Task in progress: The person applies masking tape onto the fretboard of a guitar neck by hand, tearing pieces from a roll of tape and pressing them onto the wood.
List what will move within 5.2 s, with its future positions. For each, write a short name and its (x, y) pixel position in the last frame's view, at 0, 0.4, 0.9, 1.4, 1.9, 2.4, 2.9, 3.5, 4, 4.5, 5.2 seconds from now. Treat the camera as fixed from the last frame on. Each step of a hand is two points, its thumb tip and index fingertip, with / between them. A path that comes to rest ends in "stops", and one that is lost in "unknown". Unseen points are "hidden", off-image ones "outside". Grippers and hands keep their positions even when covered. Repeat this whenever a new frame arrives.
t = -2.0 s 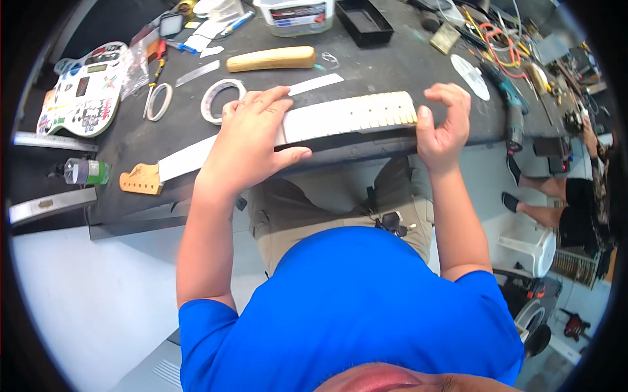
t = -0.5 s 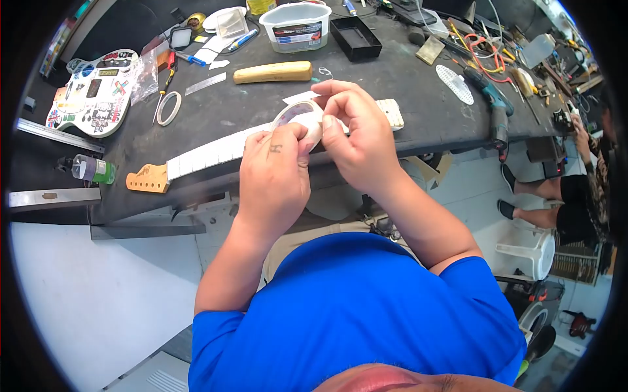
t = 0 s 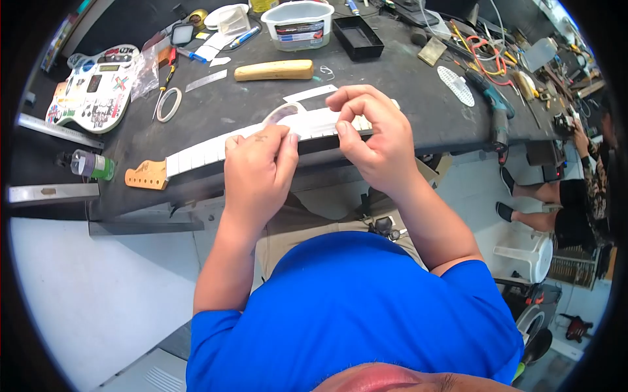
wide roll of white masking tape: (285, 123) (274, 116) (302, 124) (264, 95) (232, 102) stops
torn piece of white masking tape: (320, 122) (307, 143) (332, 150) (361, 158) (357, 123) (338, 114) (339, 115) (345, 116) stops
left hand: (295, 142)/(291, 142) (289, 138)/(288, 128) (306, 142)/(314, 140) (274, 108)/(276, 107) (350, 101)/(347, 104) (337, 98)/(336, 101) (333, 99)/(333, 99) (332, 101)/(331, 102) (333, 100)/(333, 100) (331, 99)/(331, 99) (332, 142)/(342, 123)
right hand: (338, 123)/(344, 122) (326, 124)/(331, 96) (314, 140)/(320, 137) (363, 144)/(368, 141) (413, 107)/(363, 99) (359, 132)/(348, 109) (347, 133)/(343, 126) (355, 138)/(349, 133) (356, 139)/(351, 135) (359, 142)/(350, 131) (419, 88)/(423, 69)

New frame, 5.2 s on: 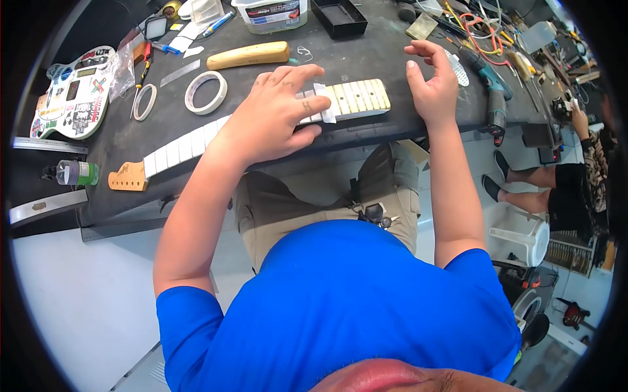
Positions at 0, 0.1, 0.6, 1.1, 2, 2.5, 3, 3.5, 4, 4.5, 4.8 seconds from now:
long steel cutter blade: (291, 76) (291, 76) (291, 76) (291, 76) (291, 76) (291, 76) (293, 75) (294, 72) (290, 46) (301, 102) (303, 105)
left hand: (310, 129)/(320, 108) (308, 137)/(320, 113) (311, 151)/(321, 118) (322, 130)/(320, 92) (321, 154)/(326, 117) (263, 76)/(260, 76) (279, 85)/(271, 80) (275, 81)/(268, 77) (280, 60)/(274, 60) (291, 98)/(294, 95) (292, 102)/(293, 99)
right hand: (407, 66)/(411, 45) (406, 62)/(410, 44) (394, 64)/(398, 50) (391, 67)/(395, 53) (389, 70)/(394, 58) (392, 63)/(393, 57) stops

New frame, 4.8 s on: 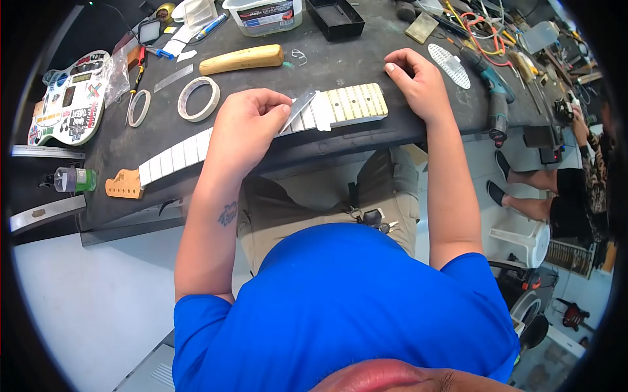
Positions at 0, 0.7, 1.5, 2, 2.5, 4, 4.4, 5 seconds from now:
long steel cutter blade: (297, 111) (302, 111) (291, 90) (284, 79) stops
thin sliver of white masking tape: hidden hidden hidden hidden (327, 112) (349, 82) (303, 120) (245, 128)
left hand: (285, 110)/(287, 106) (294, 111)/(291, 106) (284, 127)/(287, 118) (314, 123)/(310, 116) (317, 128)/(312, 115) (327, 128)/(311, 95) (298, 114)/(302, 114) (241, 113)/(242, 111)
right hand: (387, 66)/(388, 61) (387, 66)/(387, 60) (387, 66)/(388, 61) (386, 66)/(387, 60) (348, 123)/(338, 110) (358, 71)/(358, 65) (306, 131)/(307, 122) (257, 153)/(248, 150)

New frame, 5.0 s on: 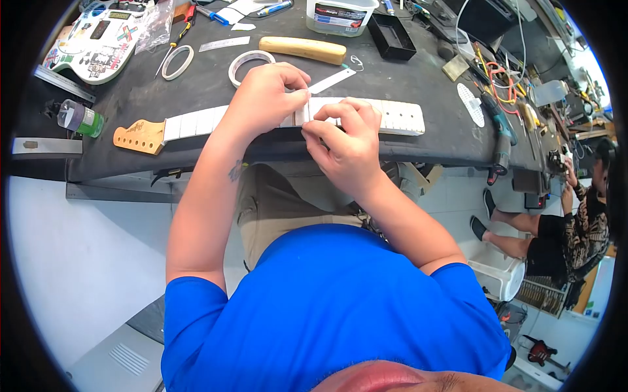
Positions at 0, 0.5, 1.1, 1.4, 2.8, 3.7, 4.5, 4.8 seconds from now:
left hand: (305, 95)/(303, 94) (304, 92)/(301, 91) (305, 90)/(301, 90) (304, 89)/(300, 89) (300, 96)/(301, 93) (305, 106)/(301, 102) stops

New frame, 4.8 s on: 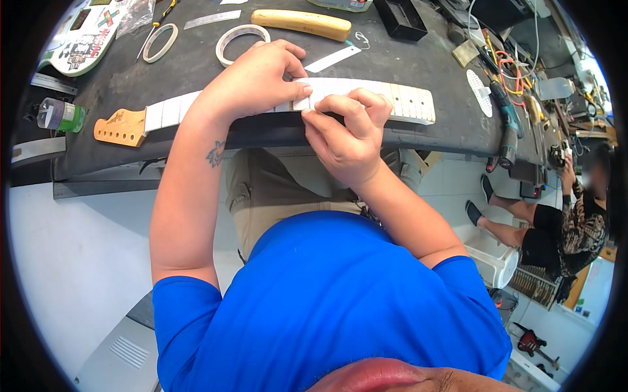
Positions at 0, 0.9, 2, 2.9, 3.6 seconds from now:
wide roll of white masking tape: (243, 46) (243, 46) (247, 44) (286, 75) (296, 73)
left hand: (302, 90)/(299, 82) (301, 109)/(300, 81) (236, 61)/(238, 52) (307, 97)/(296, 94) (305, 102)/(312, 93)
right hand: (313, 123)/(309, 117) (317, 139)/(319, 138) (346, 127)/(350, 117) (377, 95)/(385, 89) (325, 106)/(337, 93)

